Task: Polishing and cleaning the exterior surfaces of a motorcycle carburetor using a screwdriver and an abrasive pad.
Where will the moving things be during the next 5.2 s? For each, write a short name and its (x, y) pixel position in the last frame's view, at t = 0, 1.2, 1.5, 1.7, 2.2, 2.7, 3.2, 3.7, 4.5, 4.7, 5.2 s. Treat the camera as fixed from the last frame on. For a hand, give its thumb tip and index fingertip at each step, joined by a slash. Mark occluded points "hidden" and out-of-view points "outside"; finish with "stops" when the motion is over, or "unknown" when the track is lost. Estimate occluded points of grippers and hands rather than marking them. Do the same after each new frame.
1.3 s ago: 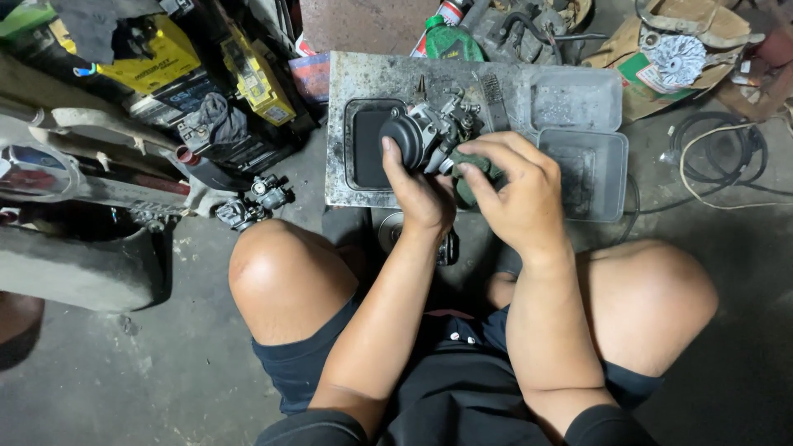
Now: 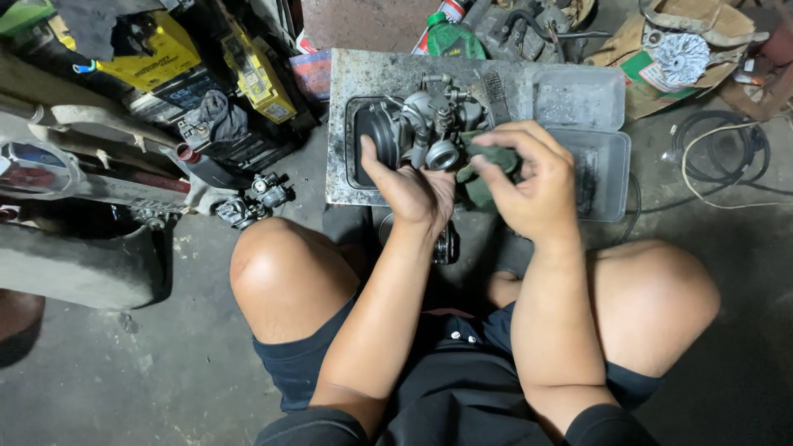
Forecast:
metal motorcycle carburetor: (424, 128) (411, 125) (410, 126) (419, 127) (420, 127) (416, 127) (431, 130) (433, 136) (428, 144) (426, 140) (428, 132)
green abrasive pad: (487, 168) (494, 163) (521, 151) (492, 157) (481, 145) (480, 143) (485, 155) (489, 157) (493, 167) stops
left hand: (358, 135)/(407, 119) (351, 134)/(400, 111) (347, 134)/(399, 114) (356, 133)/(411, 116) (358, 135)/(412, 118) (348, 132)/(407, 116) (364, 136)/(408, 103) (365, 147)/(412, 103) (361, 144)/(425, 93) (360, 142)/(422, 93) (358, 140)/(410, 107)
right hand: (457, 169)/(462, 159) (507, 138)/(499, 126) (539, 118)/(542, 110) (483, 132)/(488, 126) (459, 141)/(444, 124) (484, 126)/(486, 121) (492, 135)/(503, 128) (501, 139)/(504, 126) (500, 147)/(506, 136) (512, 139)/(510, 133) (476, 143)/(485, 132)

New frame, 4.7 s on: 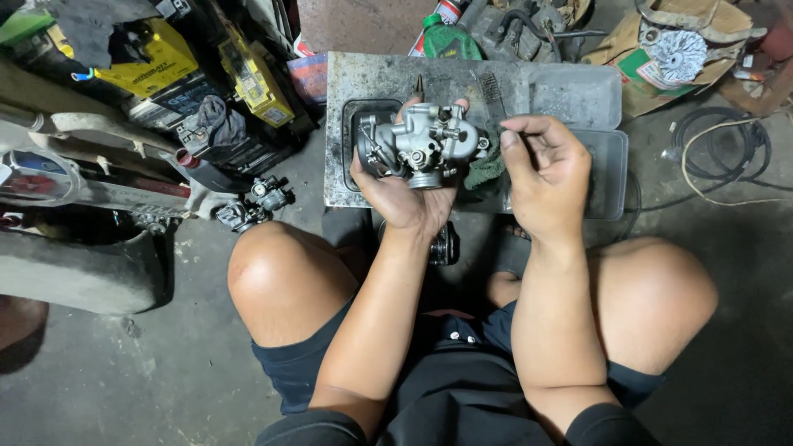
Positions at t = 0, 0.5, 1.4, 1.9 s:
left hand: (355, 145)/(416, 95) (354, 143)/(405, 109) (352, 125)/(415, 121) (358, 127)/(418, 117)
right hand: (507, 140)/(505, 134) (470, 145)/(479, 134) (472, 139)/(486, 133) (478, 137)/(504, 135)

